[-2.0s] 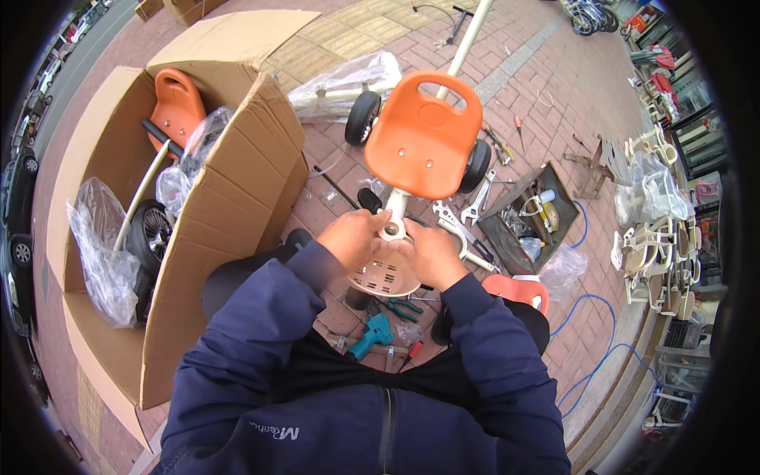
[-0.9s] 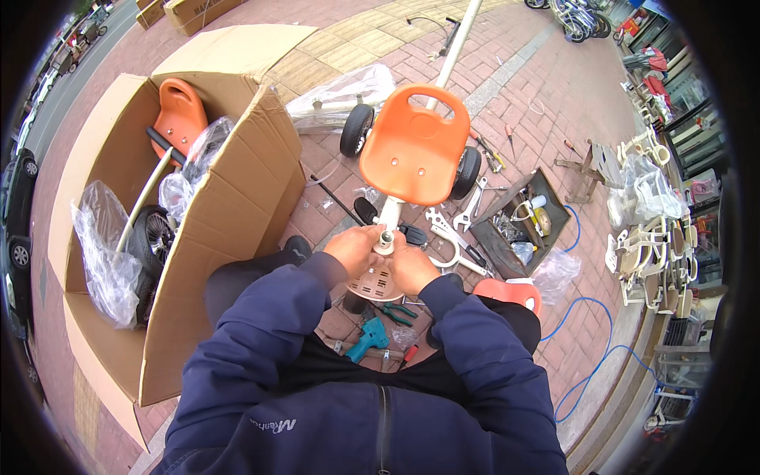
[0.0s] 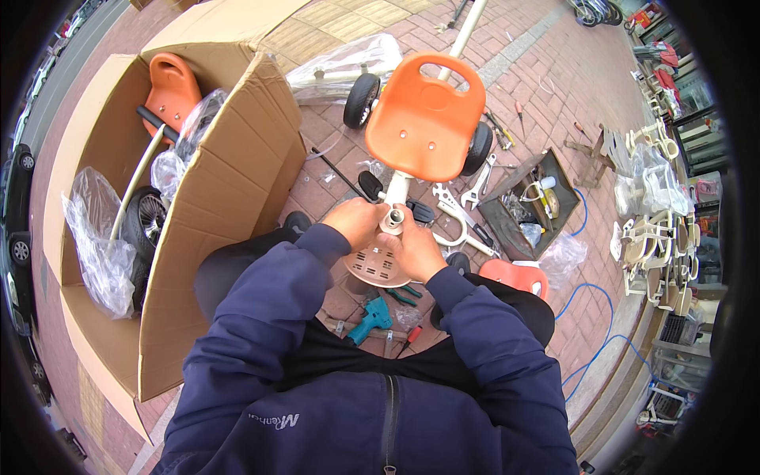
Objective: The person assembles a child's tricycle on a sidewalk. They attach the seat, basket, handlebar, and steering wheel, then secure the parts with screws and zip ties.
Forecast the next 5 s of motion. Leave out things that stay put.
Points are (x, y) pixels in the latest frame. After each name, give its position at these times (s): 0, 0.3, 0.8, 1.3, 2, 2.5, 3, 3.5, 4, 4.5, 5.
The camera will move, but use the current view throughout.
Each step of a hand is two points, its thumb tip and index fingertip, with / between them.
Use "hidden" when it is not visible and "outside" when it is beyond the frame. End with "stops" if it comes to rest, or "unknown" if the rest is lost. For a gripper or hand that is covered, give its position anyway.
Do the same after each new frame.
white handlebar with black grips and headlight: hidden hidden hidden hidden hidden hidden hidden hidden (478, 353) (472, 353) (496, 380)
left hand: (378, 235)/(378, 219) (380, 232)/(386, 216) (380, 231)/(384, 214) (390, 229)/(388, 217) (390, 230)/(387, 212) (392, 225)/(383, 203) (175, 258)/(154, 252) (171, 318)/(161, 308) (326, 243)/(327, 216) (373, 220)/(375, 207) (391, 219)/(387, 211)
right hand: (382, 238)/(397, 206) (383, 237)/(397, 206) (382, 238)/(393, 207) (406, 250)/(419, 219) (445, 231)/(462, 203) (480, 223)/(493, 202) (469, 232)/(477, 205) (506, 229)/(511, 205) (487, 341)/(484, 351) (453, 370)/(454, 375) (480, 392)/(482, 397)

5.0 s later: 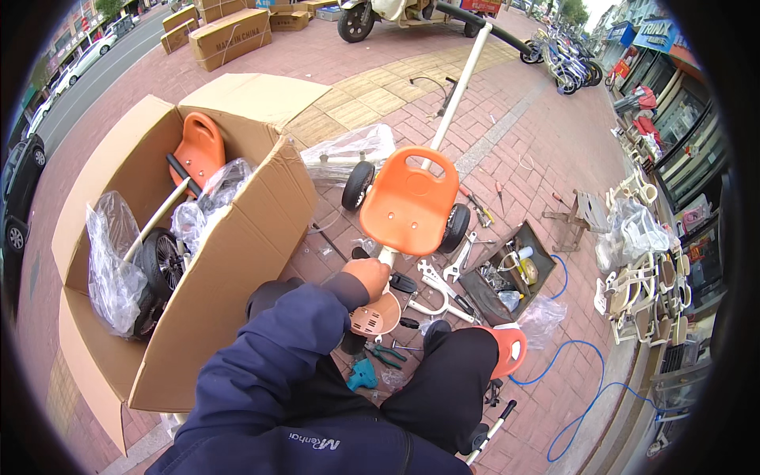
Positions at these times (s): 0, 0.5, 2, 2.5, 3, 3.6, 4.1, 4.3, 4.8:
tricycle with orange seat, white frame and basket: (403, 223) (391, 212) (391, 212) (391, 212) (391, 212) (391, 212) (391, 212) (391, 212) (405, 208)
white handlebar with black grips and headlight: (483, 438) (563, 331) (407, 222) (440, 228) (439, 226) (421, 239) (396, 256) (397, 255) (393, 247)
left hand: (378, 284)/(375, 278) (219, 271)/(193, 253) (373, 266)/(371, 250) (379, 270)/(374, 249) (411, 270)/(404, 251) (401, 278)/(401, 259) (381, 281)/(392, 268) stops
right hand: (467, 450)/(469, 455) (542, 358)/(541, 355) (436, 263)/(421, 283) (438, 268)/(441, 261) (466, 255)/(464, 230) (462, 259)/(455, 235) (445, 260)/(439, 247) (445, 260)/(438, 246) (441, 266)/(439, 254)

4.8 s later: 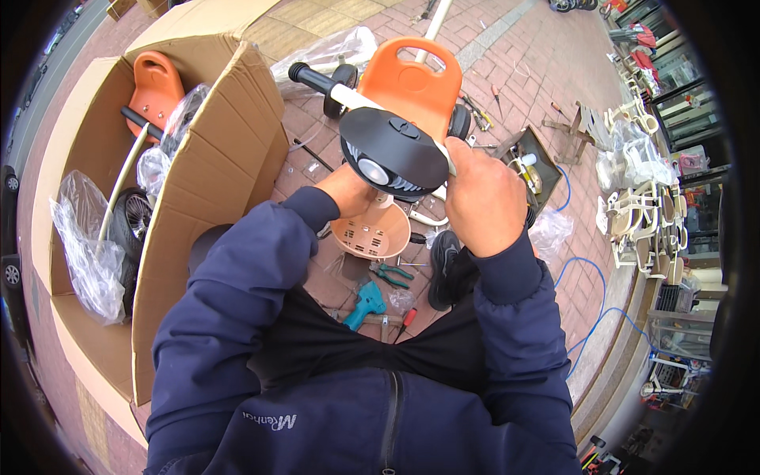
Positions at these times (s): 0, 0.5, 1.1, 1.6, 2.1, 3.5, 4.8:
tricycle with orange seat, white frame and basket: (406, 103) (406, 111) (409, 121) (406, 123) (402, 124) (399, 118) (393, 119)
white handlebar with black grips and headlight: (394, 151) (392, 160) (393, 170) (395, 178) (399, 177) (408, 178) (413, 175)
right hand: (460, 171)/(456, 156) (457, 183)/(452, 170) (451, 182)/(443, 167) (446, 182)/(437, 166) (449, 179)/(440, 159) (457, 179)/(445, 160) (479, 200)/(483, 197)

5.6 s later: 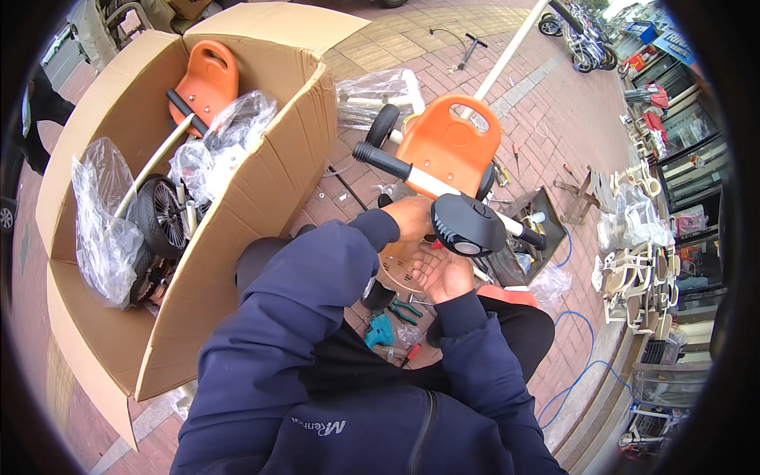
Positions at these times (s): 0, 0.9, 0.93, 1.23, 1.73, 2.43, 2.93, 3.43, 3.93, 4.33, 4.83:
white handlebar with black grips and headlight: (468, 224) (450, 224) (445, 224) (415, 216) (432, 218) (466, 223) (468, 222) (459, 221) (465, 220) stops
left hand: (435, 225)/(438, 217) (422, 224)/(430, 216) (422, 224)/(431, 214) (410, 221)/(421, 210) (417, 221)/(426, 211) (437, 225)/(440, 216) (436, 220)/(437, 212) (429, 219)/(433, 207) (435, 219)/(438, 210) (434, 221)/(436, 215) (434, 216)/(430, 212)
right hand: (446, 239)/(424, 246) (423, 239)/(414, 243) (420, 239)/(413, 241) (405, 232)/(394, 235) (418, 240)/(407, 241) (439, 240)/(424, 244) (445, 234)/(446, 222) (442, 232)/(448, 213) (429, 240)/(423, 245) (422, 244)/(426, 247) (433, 233)/(445, 209)

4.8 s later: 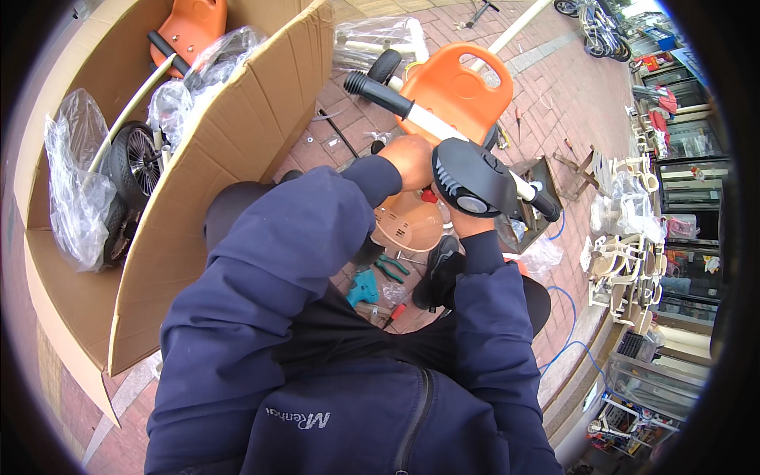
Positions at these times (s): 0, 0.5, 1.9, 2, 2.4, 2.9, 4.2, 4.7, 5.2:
white handlebar with black grips and headlight: (474, 177) (473, 175) (470, 174) (468, 175) (466, 175) (449, 171) (458, 179) (463, 178) (448, 177)
left hand: (434, 168)/(429, 164) (430, 183)/(419, 177) (419, 195)/(417, 182) (421, 189)/(424, 177) (417, 180)/(417, 175) (413, 190)/(406, 201) (419, 173)/(420, 168) (411, 189)/(399, 188) (411, 201)/(404, 195)
right hand: (432, 187)/(447, 162) (442, 188)/(448, 164) (427, 190)/(439, 166) (425, 191)/(437, 167) (421, 190)/(432, 166) (426, 189)/(427, 167) (421, 202)/(427, 188) (441, 201)/(438, 194) (426, 201)/(423, 185)

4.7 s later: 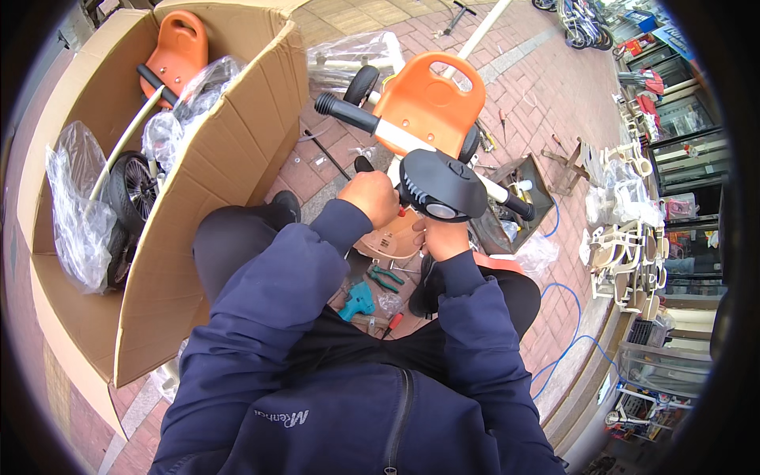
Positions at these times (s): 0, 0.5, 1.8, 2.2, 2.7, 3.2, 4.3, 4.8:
white handlebar with black grips and headlight: (443, 184) (427, 185) stops
left hand: (393, 200)/(381, 200) (392, 212)/(386, 206) (396, 212)/(385, 205) (392, 212)/(383, 206) (392, 213)/(385, 208) (397, 216)/(387, 215) (390, 214)/(380, 216) (396, 214)/(385, 212)
right hand: (423, 208)/(420, 202) (408, 210)/(404, 195) stops

